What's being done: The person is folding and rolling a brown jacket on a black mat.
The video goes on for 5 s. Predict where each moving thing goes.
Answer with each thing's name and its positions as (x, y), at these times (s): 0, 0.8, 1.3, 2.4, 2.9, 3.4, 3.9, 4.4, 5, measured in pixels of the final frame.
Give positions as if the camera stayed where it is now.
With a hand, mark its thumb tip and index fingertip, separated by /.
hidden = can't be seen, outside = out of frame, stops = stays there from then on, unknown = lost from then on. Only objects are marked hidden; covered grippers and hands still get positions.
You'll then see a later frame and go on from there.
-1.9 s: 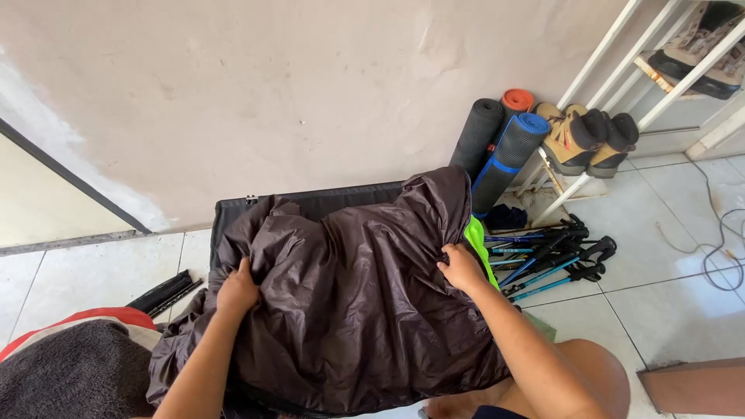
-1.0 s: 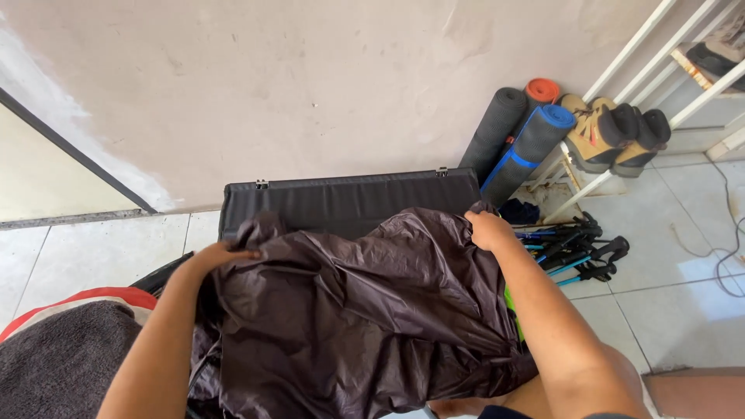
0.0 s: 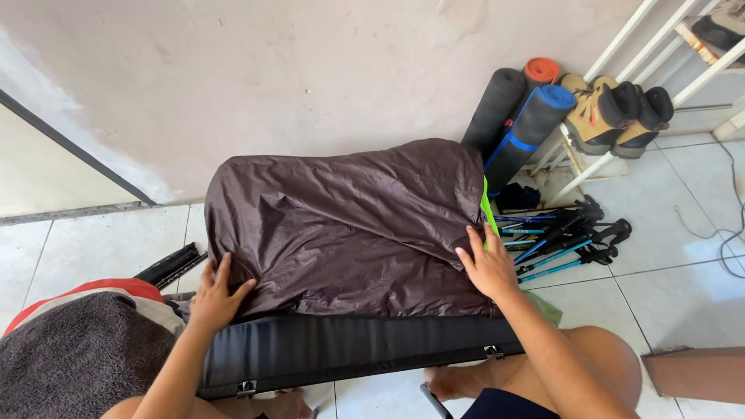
brown padded nylon jacket: (349, 235) (362, 235) (360, 263) (360, 262) (368, 261) (375, 256) (371, 261) (372, 260) (361, 266)
left hand: (254, 280)/(229, 254) (193, 296)/(188, 292) (220, 368)/(241, 349) (223, 374)/(221, 355) (236, 367)/(234, 350) (231, 367)/(228, 358) (228, 379)/(217, 382) (227, 373)/(222, 350) (198, 356)/(192, 364)
right hand: (459, 249)/(469, 227) (555, 270)/(553, 252) (500, 310)/(514, 288) (502, 316)/(520, 293) (519, 307)/(532, 290) (521, 283)/(548, 278) (364, 333)/(362, 315) (264, 312)/(270, 316) (276, 318)/(291, 323)

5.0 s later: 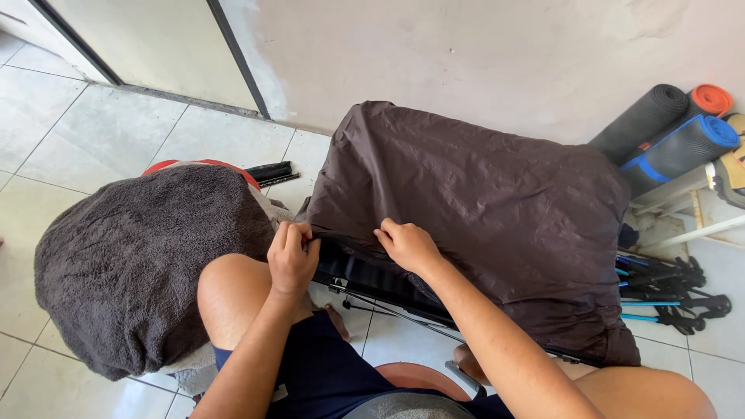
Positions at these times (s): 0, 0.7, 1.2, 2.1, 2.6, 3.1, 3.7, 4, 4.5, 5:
left hand: (310, 236)/(308, 239) (305, 265)/(300, 249) (308, 241)/(299, 254) (434, 266)/(444, 247) (280, 218)/(286, 228) (432, 175)/(428, 171) (446, 320)/(474, 313) (352, 281)/(348, 246) (331, 267)/(342, 256) (338, 263)/(335, 238)
right hand: (379, 233)/(388, 243) (315, 252)/(309, 249) (354, 253)/(339, 246) (429, 219)/(433, 198) (408, 245)/(410, 238) (461, 256)/(458, 248) (544, 271)/(556, 267) (522, 271)/(515, 271) (636, 258)/(627, 256) (636, 311)/(626, 314)

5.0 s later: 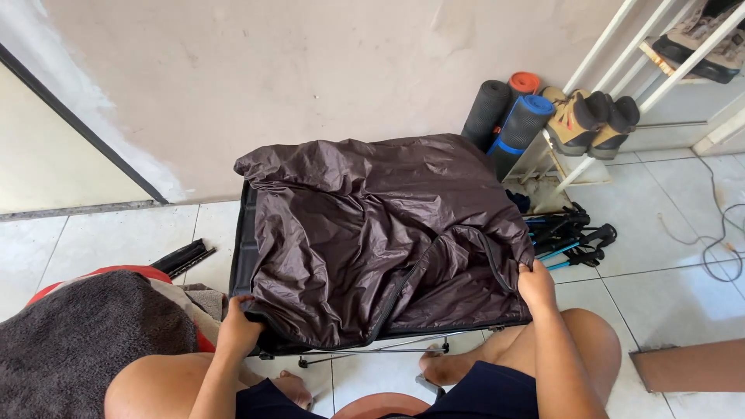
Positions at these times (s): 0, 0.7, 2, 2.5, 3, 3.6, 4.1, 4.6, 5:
brown padded nylon jacket: (378, 239) (359, 237) (365, 222) (366, 228) (362, 229) (357, 233) stops
left hand: (257, 325)/(248, 301) (188, 323)/(181, 307) (188, 315)/(192, 309) (200, 314)/(200, 303) (193, 321)/(188, 289) (175, 317)/(175, 306) (220, 305)/(196, 309) (215, 302)/(199, 308) (205, 301)/(189, 312)
right hand: (524, 264)/(520, 270) (489, 296)/(496, 297) (505, 257)/(515, 256) (516, 259)/(520, 259) (514, 259)/(524, 269) (520, 255)/(536, 265) (497, 262)/(512, 263) (498, 269)/(502, 265) (503, 281)/(510, 276)

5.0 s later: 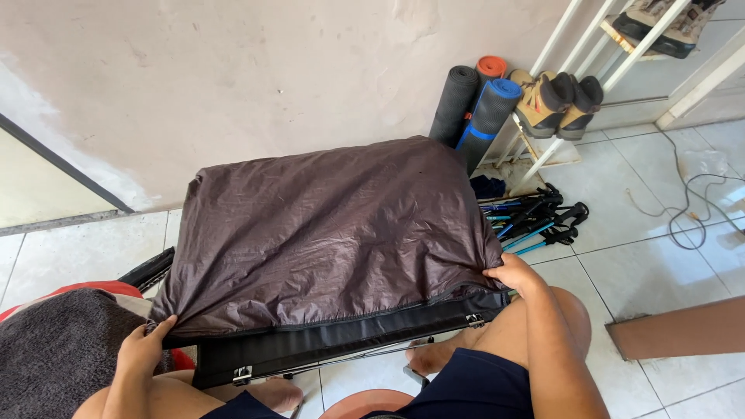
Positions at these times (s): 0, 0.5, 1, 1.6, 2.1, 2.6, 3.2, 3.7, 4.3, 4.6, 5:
brown padded nylon jacket: (332, 235) (336, 237) (335, 242) (333, 235) (330, 236) (329, 236) (333, 232) (332, 228) (325, 233) (328, 235) (333, 195)
left hand: (175, 317)/(159, 330) (184, 338)/(165, 300) (148, 344)/(154, 313) (133, 349)/(144, 335) (172, 325)/(170, 329) (157, 327)/(162, 323) (152, 321)/(142, 309) (137, 318)/(141, 311) (130, 327)/(139, 318) (171, 332)/(168, 334) (138, 234)/(140, 228)
right hand: (481, 271)/(487, 265) (493, 253)/(498, 256) (501, 250)/(504, 258) (504, 250)/(505, 256) (481, 265)/(484, 263) (481, 256)/(481, 256) (486, 243)/(489, 258) (482, 267)/(490, 269) (477, 279)/(482, 279) (489, 259)/(487, 260) (502, 159)/(503, 156)

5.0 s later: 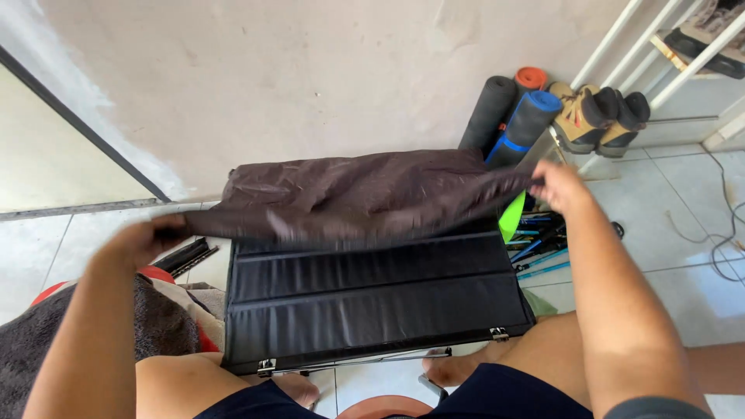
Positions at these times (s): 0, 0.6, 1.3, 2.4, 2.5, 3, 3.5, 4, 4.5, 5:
brown padded nylon jacket: (363, 200) (354, 232) (356, 244) (350, 241) (350, 241) (356, 239) (355, 235) (359, 236) (357, 237) (355, 230)
left hand: (179, 225)/(181, 219) (183, 322)/(178, 317) (200, 331)/(191, 330) (197, 313)/(170, 313) (191, 313)/(171, 316) (271, 333)/(267, 308) (247, 322)/(260, 298) (212, 343)/(212, 310) (209, 330)/(216, 297) (184, 315)/(199, 288)
right hand: (537, 175)/(538, 172) (535, 265)/(539, 265) (525, 283)/(534, 282) (513, 263)/(530, 282) (515, 261)/(533, 281) (464, 286)/(468, 259) (480, 299)/(466, 279) (517, 293)/(501, 264) (497, 305)/(495, 265) (519, 266)/(501, 249)

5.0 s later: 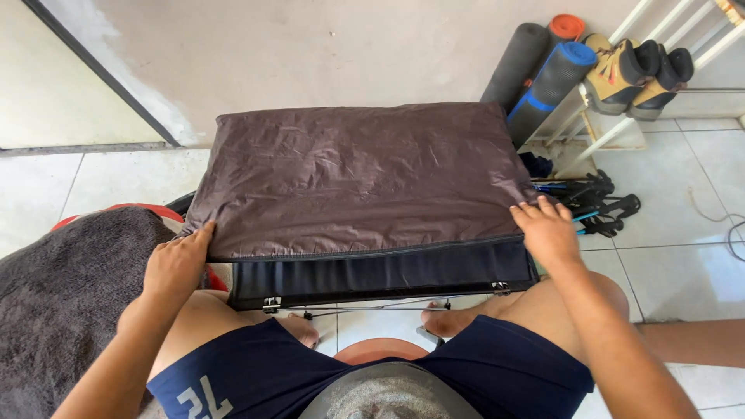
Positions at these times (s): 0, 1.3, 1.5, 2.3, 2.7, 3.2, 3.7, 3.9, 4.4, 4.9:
left hand: (195, 252)/(209, 228) (206, 210)/(196, 221) (203, 218)/(198, 221) (198, 218)/(185, 220) (207, 217)/(190, 215) (294, 224)/(289, 217) (295, 204)/(289, 202) (292, 206)/(275, 203) (234, 223)/(213, 216) (201, 217)/(200, 222)
right hand: (531, 228)/(514, 211) (525, 199)/(531, 203) (524, 218)/(535, 209) (543, 196)/(548, 193) (521, 200)/(533, 201) (455, 212)/(457, 207) (458, 199)/(465, 202) (470, 210)/(486, 206) (501, 221)/(518, 210) (525, 209)/(538, 213)

